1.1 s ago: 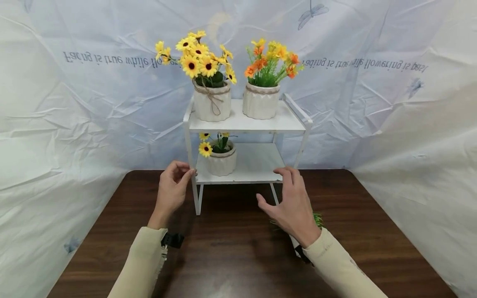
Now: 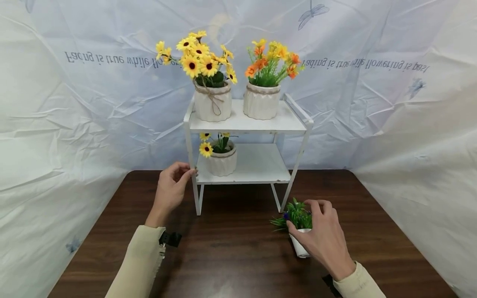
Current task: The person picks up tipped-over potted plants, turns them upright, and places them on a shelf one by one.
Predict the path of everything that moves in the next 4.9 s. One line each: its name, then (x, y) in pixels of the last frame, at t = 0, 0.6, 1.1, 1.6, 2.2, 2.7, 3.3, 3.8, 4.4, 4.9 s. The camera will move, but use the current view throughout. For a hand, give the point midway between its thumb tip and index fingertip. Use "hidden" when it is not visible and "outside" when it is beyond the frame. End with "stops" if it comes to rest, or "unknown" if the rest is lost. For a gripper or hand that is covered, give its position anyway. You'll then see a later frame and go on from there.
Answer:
small white pot with purple flowers and green leaves: (300, 228) (301, 227) (300, 227) (303, 226) (308, 222) (307, 207) (292, 186) (282, 172) (271, 161) (268, 155)
right hand: (299, 216) (306, 232) (305, 237) (307, 239) (310, 237) (306, 221) (289, 199) (279, 184) (269, 170) (267, 160)

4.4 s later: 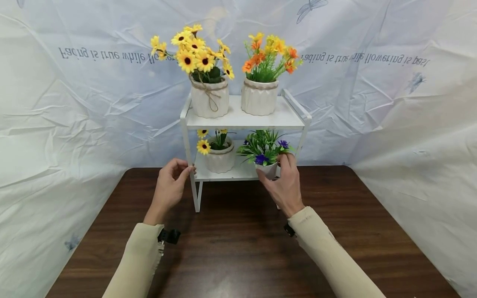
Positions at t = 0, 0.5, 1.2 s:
right hand: (267, 167) (265, 157) (268, 158)

